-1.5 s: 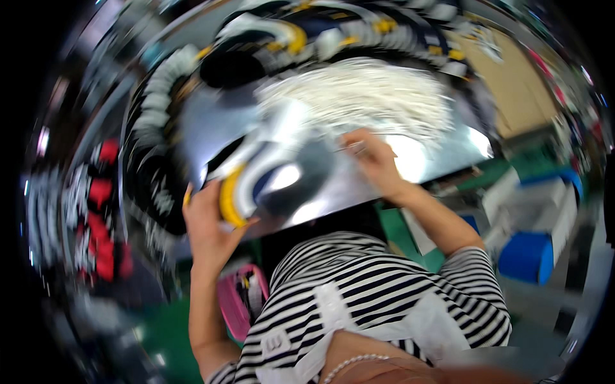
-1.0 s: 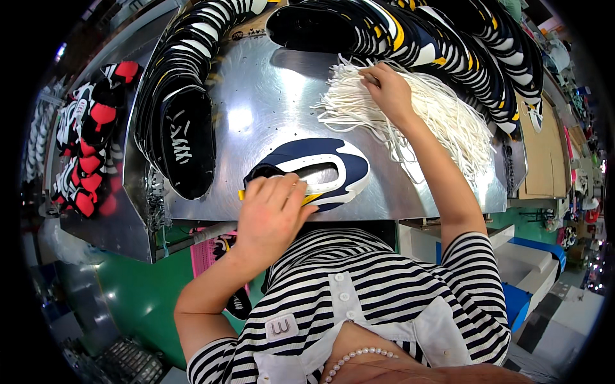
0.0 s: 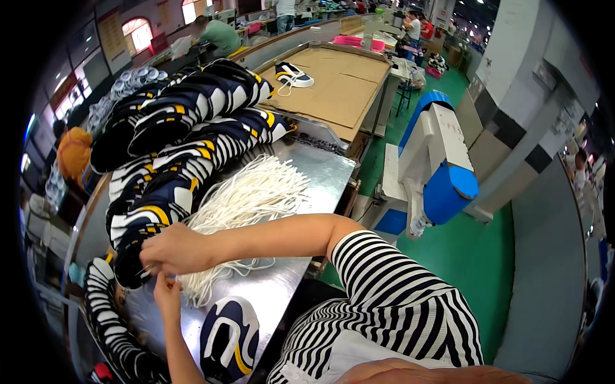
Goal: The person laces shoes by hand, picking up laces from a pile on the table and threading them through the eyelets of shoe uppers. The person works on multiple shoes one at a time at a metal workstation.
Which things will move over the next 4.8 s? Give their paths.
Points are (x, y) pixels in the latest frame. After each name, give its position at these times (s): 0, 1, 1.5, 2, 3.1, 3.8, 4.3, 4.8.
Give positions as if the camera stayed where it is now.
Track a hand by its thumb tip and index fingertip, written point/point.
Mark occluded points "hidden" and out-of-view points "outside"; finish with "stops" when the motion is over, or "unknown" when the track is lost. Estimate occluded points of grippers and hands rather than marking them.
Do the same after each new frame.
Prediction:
navy, white and yellow shoe upper: (229, 340) (224, 346) (208, 345) (209, 343) (215, 346) (197, 343) (193, 332) (194, 343)
white shoelace: (165, 276) (213, 323) (237, 345) (235, 328) (248, 329) (220, 328) (262, 328) (215, 299)
small lacing awl: hidden hidden (232, 314) (230, 324) (219, 296) (235, 313) (308, 316) (222, 263)
left hand: (178, 284)/(170, 272) (197, 337)/(215, 329) (215, 334)/(224, 324) (220, 332)/(222, 328) (216, 334)/(222, 333) (220, 346)/(212, 344) (207, 344)/(198, 341) (261, 300)/(254, 291)
right hand: (160, 271)/(156, 266) (214, 323)/(214, 322) (225, 327)/(222, 315) (230, 328)/(228, 320) (227, 309)/(215, 293) (232, 325)/(235, 321) (306, 320)/(306, 316) (220, 273)/(222, 276)

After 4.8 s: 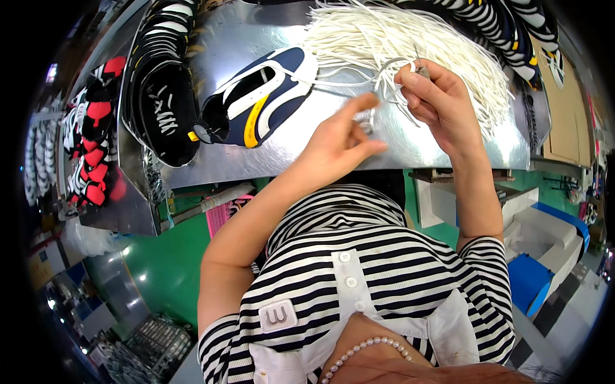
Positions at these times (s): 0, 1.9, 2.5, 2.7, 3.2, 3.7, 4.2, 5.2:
navy, white and yellow shoe upper: (258, 99) (268, 125) (267, 126) (262, 131) (269, 111) (278, 112) (277, 115) (320, 109)
white shoelace: (356, 84) (289, 98) (295, 102) (316, 133) (315, 161) (319, 154) (315, 159) (347, 135)
small lacing awl: (421, 72) (320, 132) (375, 97) (400, 83) (349, 103) (358, 95) (354, 102) (358, 108)
left hand: (377, 139)/(377, 124) (292, 118)/(281, 120) (286, 142)/(292, 130) (284, 162)/(295, 150) (292, 139)/(294, 147) (282, 117)/(280, 116) (281, 121)/(277, 119) (321, 96)/(323, 91)
right hand: (407, 75)/(398, 79) (311, 136)/(316, 132) (304, 141)/(311, 129) (367, 95)/(367, 90) (319, 116)/(338, 91) (331, 101)/(346, 93) (324, 119)/(343, 97) (339, 108)/(335, 98)

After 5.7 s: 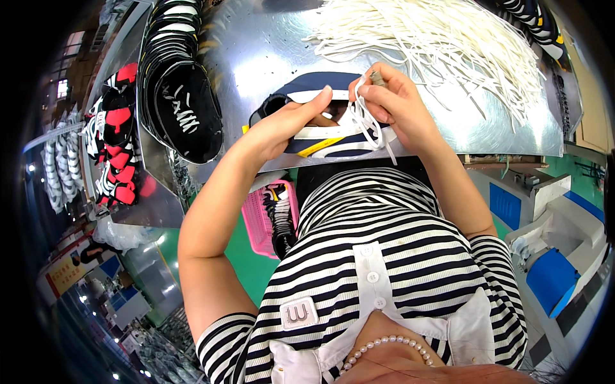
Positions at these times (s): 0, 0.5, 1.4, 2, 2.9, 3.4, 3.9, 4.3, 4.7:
navy, white and yellow shoe upper: (325, 113) (332, 115) (339, 120) (327, 105) stops
white shoelace: (365, 117) (368, 111) (365, 114) (366, 123) (363, 132) (369, 137) (373, 121) (361, 115) (350, 111)
small lacing awl: (377, 81) (383, 64) (372, 33) (438, 119) (373, 111) (372, 113) (361, 68) (361, 86) (361, 102)
left hand: (331, 91)/(338, 121) (349, 90)/(344, 126) (355, 108)/(355, 129) (330, 102)/(339, 106) (346, 106)/(342, 101) (348, 115)/(344, 106) (340, 104)/(342, 107) (322, 119)/(323, 113) (328, 132)/(325, 128)
right hand: (362, 87)/(364, 87) (367, 69)/(361, 63) (348, 42)/(352, 36) (384, 127)/(395, 111) (364, 117)/(372, 105) (367, 115)/(373, 111) (361, 73)/(363, 69) (352, 66)/(352, 64) (362, 56)/(356, 51)

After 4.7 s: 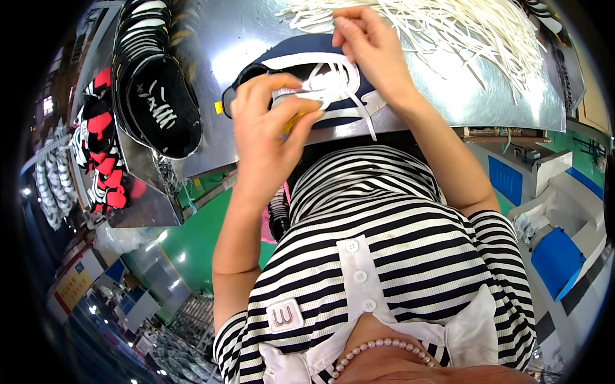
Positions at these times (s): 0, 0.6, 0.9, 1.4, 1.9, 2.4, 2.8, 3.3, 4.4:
navy, white and yellow shoe upper: (307, 82) (309, 81) (304, 79) (300, 98) (303, 95) (307, 102) (309, 102) (311, 113) (309, 97)
white shoelace: (332, 84) (328, 83) (315, 75) (331, 116) (327, 120) (340, 128) (348, 125) (340, 124) (341, 98)
small lacing awl: (344, 75) (345, 101) (338, 98) (326, 92) (327, 97) (348, 102) (350, 85) (338, 85) (383, 86)
left hand: (309, 111)/(304, 106) (321, 101)/(306, 93) (324, 107)/(313, 97) (320, 123)/(310, 119) (322, 128)/(314, 122) (328, 132)/(321, 127) (331, 134)/(322, 127) (320, 106)/(296, 83) (300, 88)/(280, 69)
right hand: (341, 24)/(335, 20) (348, 106)/(351, 101) (326, 98)/(334, 90) (323, 100)/(320, 90) (317, 110)/(309, 99) (335, 113)/(332, 102) (334, 84)/(329, 76) (321, 95)/(317, 82) (363, 101)/(374, 77)

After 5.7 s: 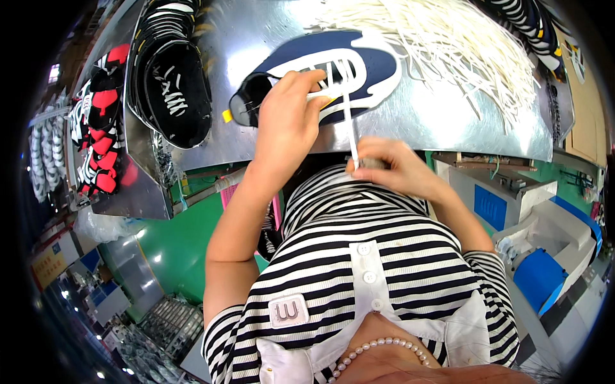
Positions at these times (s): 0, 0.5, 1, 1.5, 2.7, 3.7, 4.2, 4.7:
navy, white and yellow shoe upper: (319, 79) (313, 90) (318, 89) (318, 93) (326, 100) (296, 114) (302, 114) (304, 114)
white shoelace: (346, 101) (347, 75) (350, 76) (347, 87) (354, 99) (336, 122) (329, 120) (325, 130)
small lacing awl: (370, 164) (374, 67) (379, 117) hidden hidden (343, 94) hidden hidden
left hand: (321, 96)/(320, 76) (338, 105)/(326, 90) (339, 104)/(324, 95) (338, 119)/(330, 109) (331, 129)/(331, 116) (322, 111)/(303, 94) (318, 113)/(305, 95) (319, 119)/(314, 96)
right hand: (354, 163)/(351, 156) (347, 65)/(346, 62) (366, 113)/(370, 110) (349, 112)/(359, 103) (416, 13)/outside (326, 99)/(327, 89) (335, 110)/(341, 100) (328, 115)/(329, 86)

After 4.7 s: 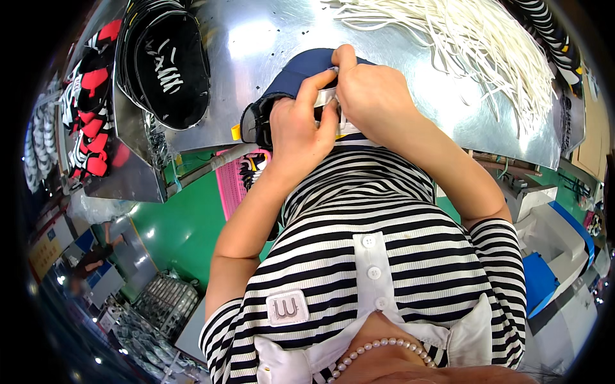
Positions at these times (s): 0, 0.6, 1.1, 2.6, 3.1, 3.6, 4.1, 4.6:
navy, white and yellow shoe upper: (317, 96) (324, 93) (327, 90) (328, 85) (327, 79) (329, 80) (329, 99) (336, 100)
white shoelace: (340, 115) (345, 93) (337, 99) (338, 77) (347, 71) (348, 80) (360, 97) (358, 98)
small lacing awl: hidden (389, 64) (365, 97) (371, 83) (376, 114) (377, 84) (376, 57) (389, 78)
left hand: (334, 103)/(331, 77) (320, 92)/(316, 65) (329, 86)/(316, 53) (328, 102)/(317, 87) (335, 101)/(319, 86) (340, 112)/(333, 95) (329, 137)/(314, 126) (317, 163)/(287, 139)
right hand: (344, 98)/(348, 68) (366, 66)/(369, 56) (348, 98)/(337, 85) (341, 84)/(344, 83) (361, 111)/(366, 102) (352, 106)/(357, 103) (370, 63)/(375, 53) (367, 80)/(371, 70)

